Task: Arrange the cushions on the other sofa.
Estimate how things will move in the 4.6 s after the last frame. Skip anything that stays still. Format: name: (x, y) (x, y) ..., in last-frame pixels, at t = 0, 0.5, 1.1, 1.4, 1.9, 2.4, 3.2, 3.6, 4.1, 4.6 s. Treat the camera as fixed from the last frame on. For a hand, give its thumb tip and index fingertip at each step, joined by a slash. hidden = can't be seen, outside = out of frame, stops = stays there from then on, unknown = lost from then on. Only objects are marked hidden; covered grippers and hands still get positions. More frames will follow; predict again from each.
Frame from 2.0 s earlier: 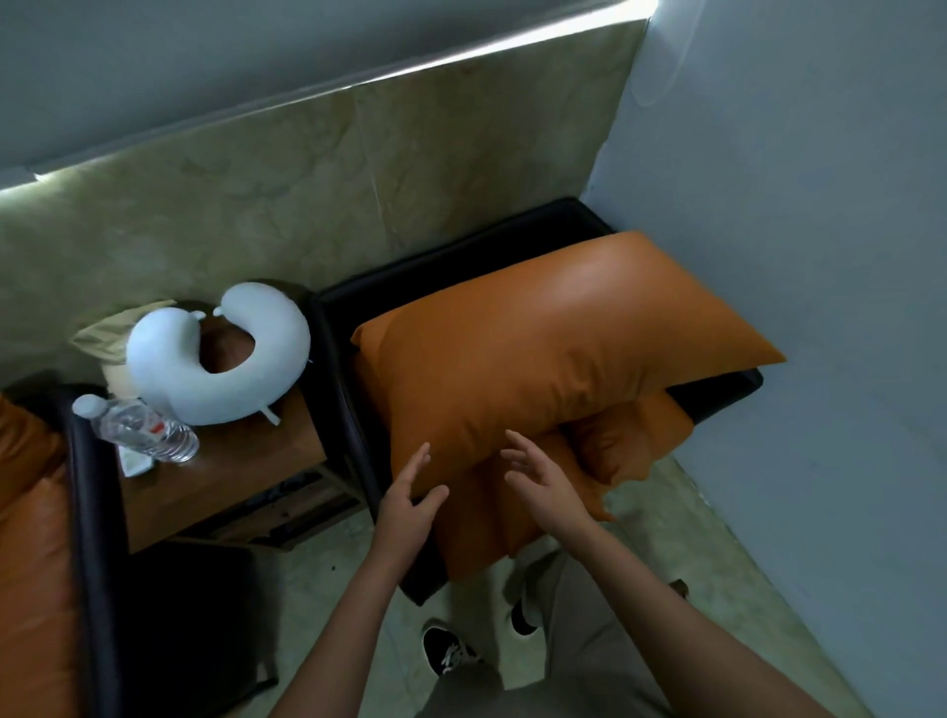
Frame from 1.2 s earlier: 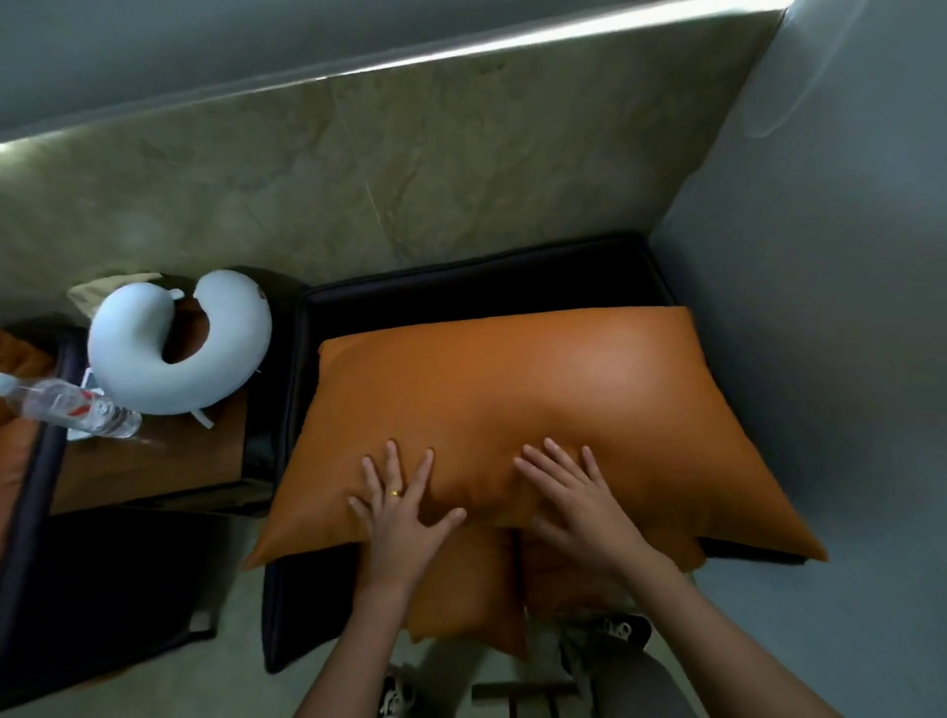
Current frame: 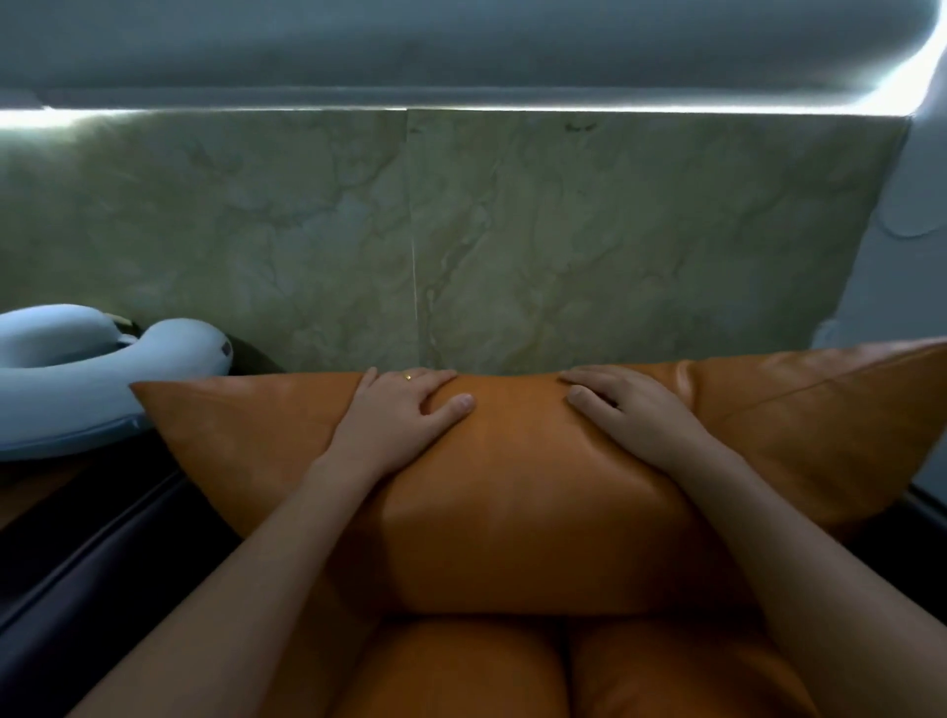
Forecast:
large orange leather cushion: (540, 477) (531, 489) (553, 463) (549, 455) (548, 471) (558, 460) (557, 470) (517, 474) (499, 473) (533, 507)
small orange leather cushion: (459, 669) (459, 669) (459, 669) (459, 669) (459, 669) (459, 669) (459, 669) (459, 669) (459, 669) outside
left hand: (468, 394)/(456, 373) (440, 455)/(417, 391) (478, 427)/(438, 368) (480, 378)/(453, 346) (424, 413)/(409, 371) (406, 388)/(397, 360) (361, 387)/(336, 353) (320, 469)/(261, 438) (306, 602)/(275, 562) outside/(325, 706)
right hand: (573, 390)/(562, 374) (556, 441)/(560, 391) (547, 412)/(575, 363) (541, 374)/(564, 351) (578, 414)/(590, 380) (636, 380)/(651, 358) (655, 370)/(678, 351) (355, 380)/(358, 349) (310, 391)/(319, 355) (455, 653)/(472, 597)

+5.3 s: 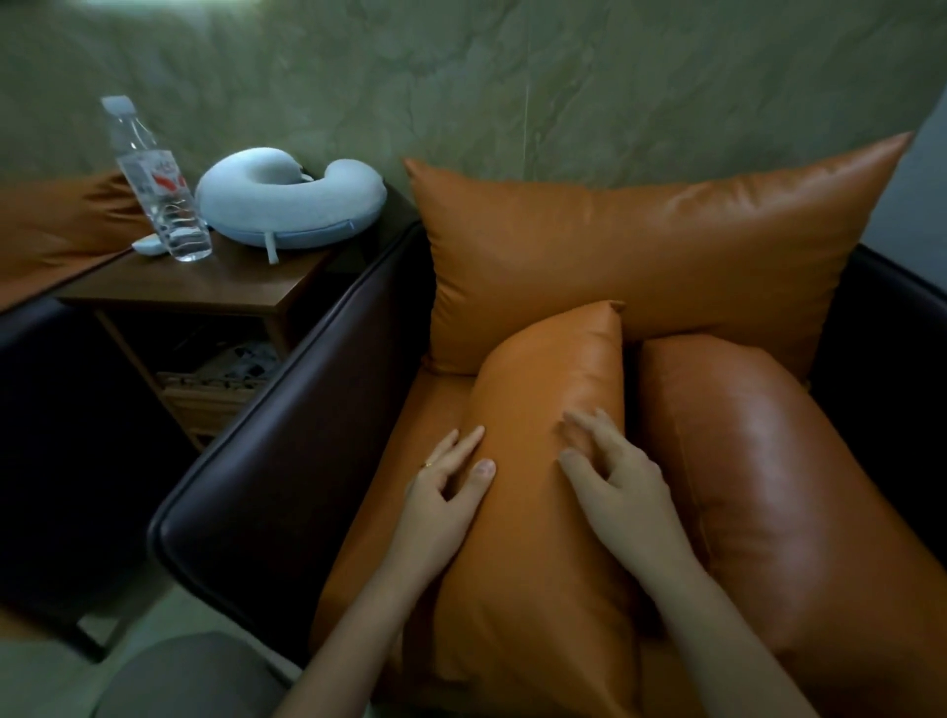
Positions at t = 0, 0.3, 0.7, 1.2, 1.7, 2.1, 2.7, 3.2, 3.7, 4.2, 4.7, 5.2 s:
small orange leather cushion: (540, 503) (500, 477) (441, 472) (395, 472) (399, 472) (401, 440) (358, 421) stops
small orange leather cushion: (792, 511) (792, 511) (792, 511) (792, 511) (792, 511) (792, 511) (735, 499) (836, 536) (864, 532) (921, 513) (946, 501) (876, 377)
left hand: (497, 456)/(486, 423) (433, 464)/(439, 430) (332, 497)/(369, 475) (316, 537)/(304, 507) (404, 589)/(332, 524) (395, 537)/(334, 482) (752, 532)/(680, 486) outside/(926, 480) outside/(847, 485) outside outside (629, 278)/(620, 241)
right hand: (559, 446)/(559, 406) (534, 466)/(524, 432) (479, 462)/(490, 408) (418, 432)/(447, 389) (427, 477)/(466, 432) (436, 450)/(463, 413) (876, 538)/(884, 496) outside outside outside outside (755, 259)/(774, 218)

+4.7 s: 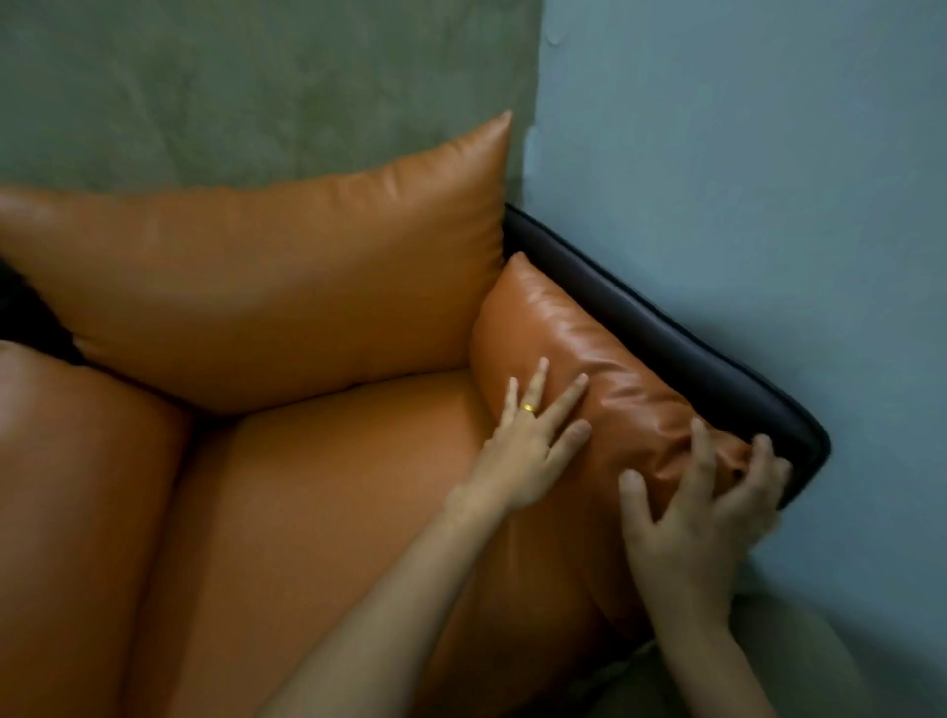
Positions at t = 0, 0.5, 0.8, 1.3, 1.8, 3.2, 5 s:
large orange leather cushion: (281, 289) (281, 289) (306, 284) (307, 295) (298, 286) (311, 280) (320, 280)
small orange leather cushion: (74, 518) (74, 518) (74, 518) (74, 518) (74, 518) (74, 518) (55, 572)
small orange leather cushion: (599, 415) (525, 330) stops
left hand: (589, 423)/(584, 375) (273, 289)/(261, 248) (276, 211)/(267, 188) (62, 202)/(24, 198) (266, 269)/(257, 230) (253, 355)/(217, 320) outside
right hand: (634, 479)/(696, 431) (365, 250)/(383, 204) (301, 205)/(304, 181) (458, 149)/(481, 145) (291, 274)/(292, 229) (365, 335)/(377, 287) outside

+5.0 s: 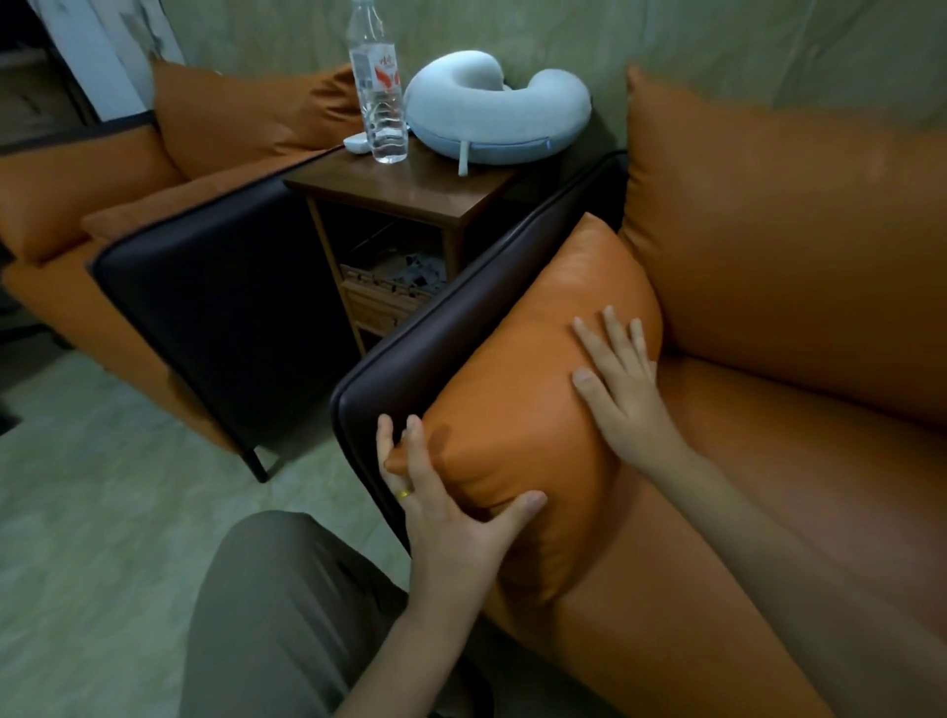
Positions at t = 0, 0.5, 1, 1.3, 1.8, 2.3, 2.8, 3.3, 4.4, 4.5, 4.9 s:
small orange leather cushion: (533, 392) (558, 362) (577, 338) (560, 366) (537, 395) stops

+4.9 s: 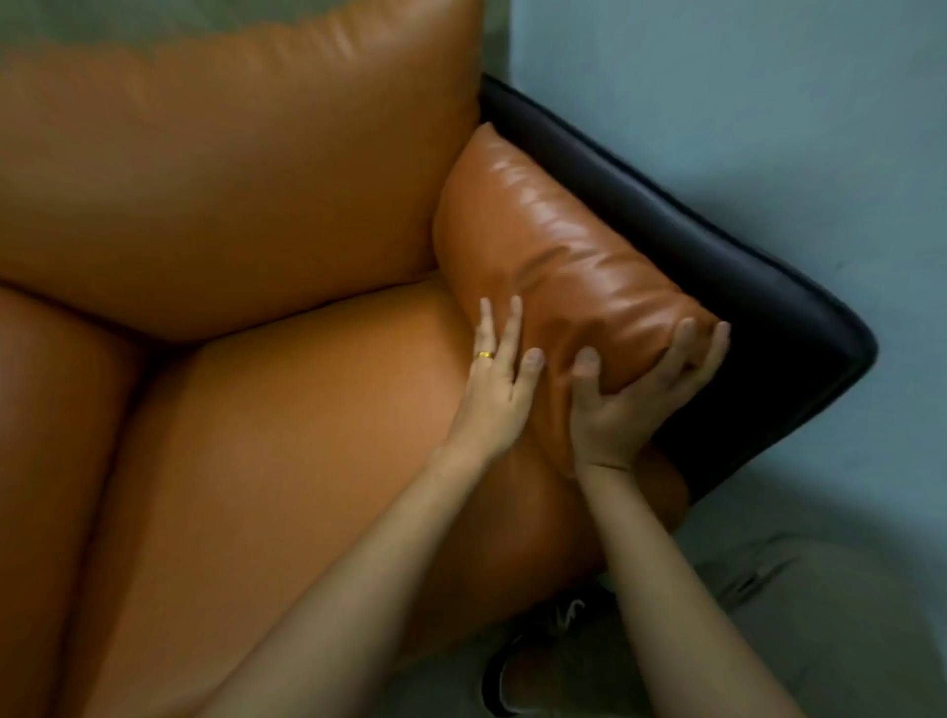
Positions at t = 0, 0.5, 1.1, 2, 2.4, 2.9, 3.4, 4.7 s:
small orange leather cushion: (562, 281) (572, 315) stops
left hand: (539, 347)/(511, 300) (240, 631)/(211, 571) outside outside outside (329, 684)/(287, 623) (352, 624)/(324, 566) (439, 563)/(421, 497)
right hand: (598, 341)/(689, 318) (367, 562)/(382, 485) (222, 696)/(237, 615) outside/(222, 601) (244, 697)/(263, 597) (399, 624)/(416, 541) (403, 563)/(431, 506) (544, 487)/(617, 468)

